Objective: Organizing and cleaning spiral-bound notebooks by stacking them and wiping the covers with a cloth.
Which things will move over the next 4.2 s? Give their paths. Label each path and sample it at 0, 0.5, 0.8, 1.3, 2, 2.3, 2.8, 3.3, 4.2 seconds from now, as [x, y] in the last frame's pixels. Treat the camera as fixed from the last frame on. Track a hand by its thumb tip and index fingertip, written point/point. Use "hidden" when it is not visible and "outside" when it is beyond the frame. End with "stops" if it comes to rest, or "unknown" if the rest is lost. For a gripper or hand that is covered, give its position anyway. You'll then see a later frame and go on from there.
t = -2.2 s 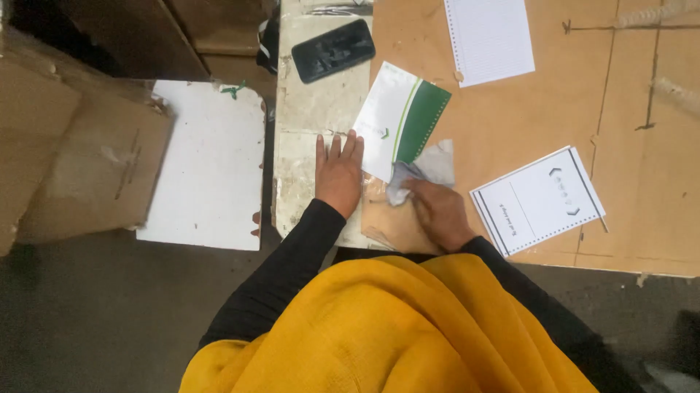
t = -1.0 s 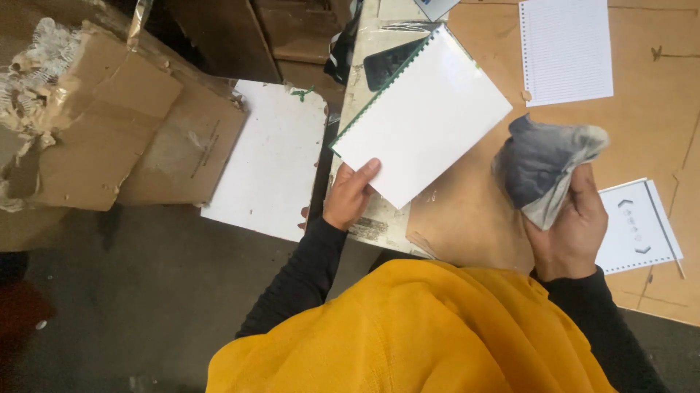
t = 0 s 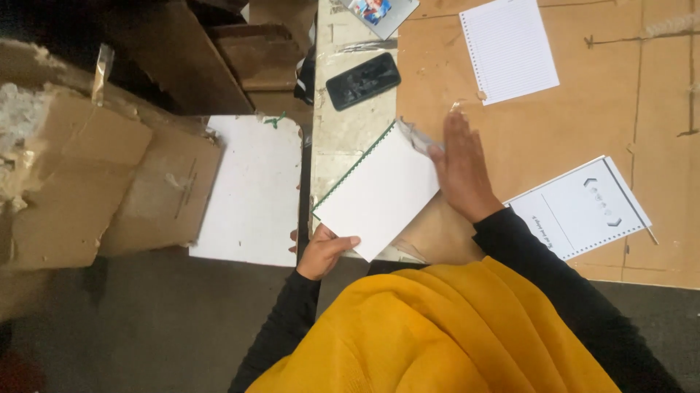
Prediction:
green and white notebook cover: [377, 191] [392, 219] [392, 204] [426, 218] [503, 232] [546, 232] [585, 201] [580, 208] [593, 199]
grey cloth: [420, 139] [404, 145] stops
left hand: [359, 240]/[359, 208] [339, 230]/[357, 213] [326, 218]/[335, 202] [350, 204]/[380, 215] [433, 218]/[432, 213] [463, 246]/[472, 240] [529, 255]/[526, 243] [535, 249]/[518, 234] [559, 215]/[530, 203]
right hand: [432, 150]/[447, 118] [437, 164]/[427, 166] [474, 175]/[452, 184] [533, 177]/[477, 195] [593, 201]/[561, 199] [614, 220]/[608, 220] [655, 187]/[653, 178] [635, 192]/[643, 183] [689, 188]/[671, 184]

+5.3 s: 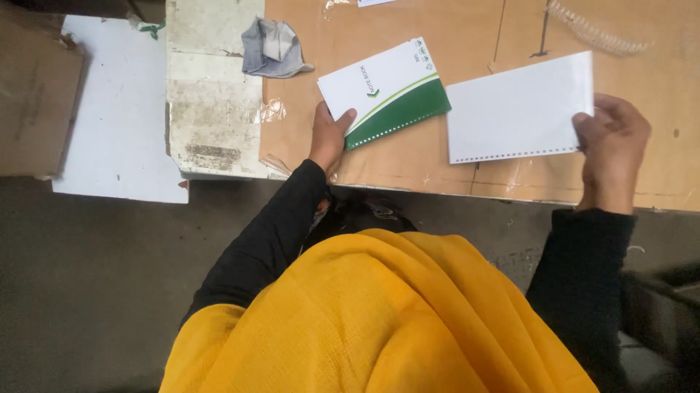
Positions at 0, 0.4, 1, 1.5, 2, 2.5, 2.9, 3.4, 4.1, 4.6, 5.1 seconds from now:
grey cloth: [273, 49] [273, 49] [273, 49] [273, 49] [273, 49] [262, 55] [268, 34] [222, 105] [225, 85] [201, 146] [219, 71]
plain white punched cover sheet: [520, 109] [558, 110] [389, 91] [357, 112] [205, 140] [195, 125] [200, 99] [216, 78] [204, 104] [210, 91] [199, 103]
left hand: [350, 110]/[339, 102] [353, 108]/[334, 106] [367, 159]/[374, 135] [315, 166]/[324, 154] [183, 177]/[175, 160] [172, 158]/[169, 142] [188, 135]/[150, 111] [199, 146]/[184, 128] [203, 144]/[187, 124] [202, 145]/[178, 133] [203, 146]/[176, 135]
right hand: [579, 117]/[586, 101] [601, 137]/[626, 119] [365, 201]/[361, 178] [419, 152]/[408, 125] [315, 96]/[305, 85] [251, 46]/[253, 35] [236, 37]/[235, 19] [199, 122]/[177, 98] [219, 94]/[195, 77] [194, 110]/[166, 93] [205, 93]/[190, 72]

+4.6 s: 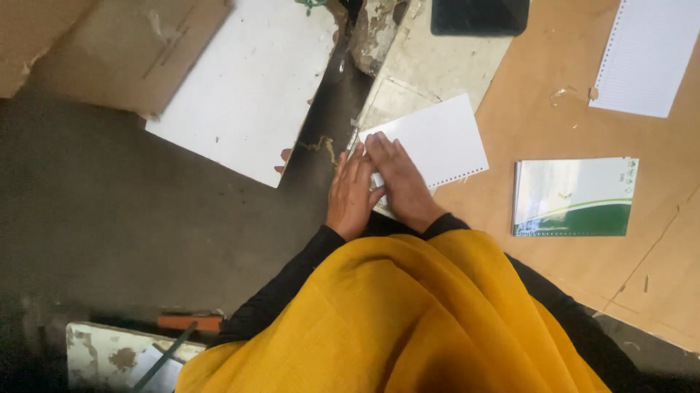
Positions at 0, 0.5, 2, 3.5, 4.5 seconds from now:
grey cloth: [377, 178] [436, 118] [452, 114] [379, 141] [389, 191]
plain white punched cover sheet: [430, 142] [410, 147] [408, 149] [434, 138] [429, 146]
left hand: [392, 187]/[376, 169] [391, 187]/[372, 169] [390, 188]/[369, 139] [391, 200]/[361, 136] [392, 201]/[369, 137]
right hand: [403, 153]/[385, 128] [432, 147]/[424, 120] [441, 138]/[436, 110] [402, 145]/[380, 134] [418, 191]/[405, 179]

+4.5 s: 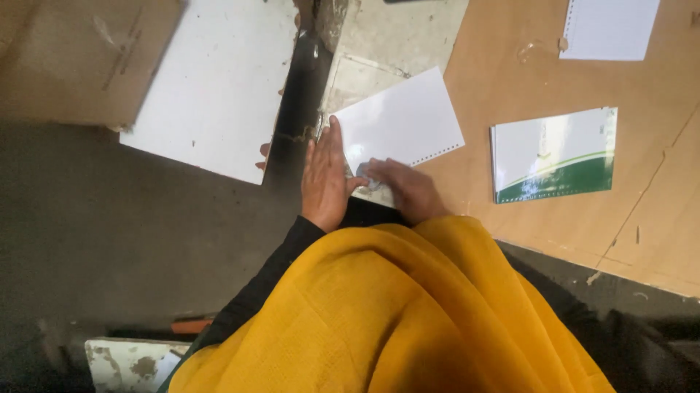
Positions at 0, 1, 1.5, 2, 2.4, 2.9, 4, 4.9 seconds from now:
grey cloth: [369, 175] [506, 65] stops
plain white punched cover sheet: [398, 122] [394, 122] [414, 142] [488, 167] [555, 195] [613, 231] [596, 173] [594, 171]
left hand: [368, 184]/[334, 120] [347, 174]/[329, 143] [363, 166]/[354, 150] [423, 186]/[423, 182] [481, 212]/[491, 206] [537, 239]/[537, 221] [523, 200]/[517, 190] [524, 199]/[520, 188]
right hand: [392, 171]/[377, 159] [472, 104]/[463, 88] [473, 131]/[479, 112] [547, 167]/[555, 152] [622, 197]/[614, 185] [697, 241]/[688, 224] [661, 180]/[669, 163] [654, 179]/[663, 163]

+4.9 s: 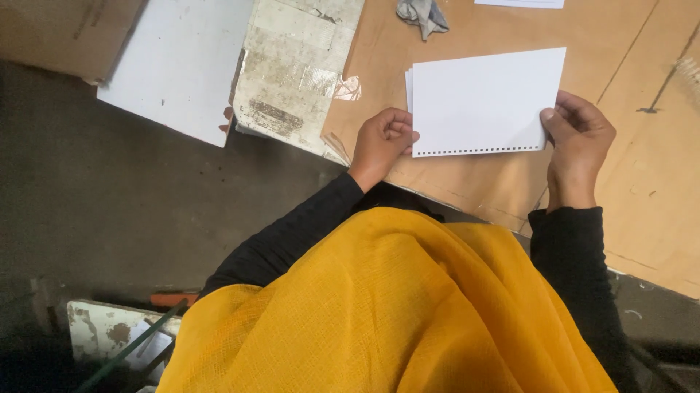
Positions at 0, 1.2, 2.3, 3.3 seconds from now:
green and white notebook cover: [485, 85] [485, 85] [423, 116] [445, 122]
plain white punched cover sheet: [485, 104] [501, 121] [495, 105] [593, 143]
left hand: [418, 134]/[415, 123] [409, 140]/[407, 136] [421, 121]/[410, 133] [395, 126]/[391, 117]
right hand: [547, 113]/[552, 95] [567, 143]/[568, 127] [546, 112]/[543, 106] [646, 169]/[648, 160]

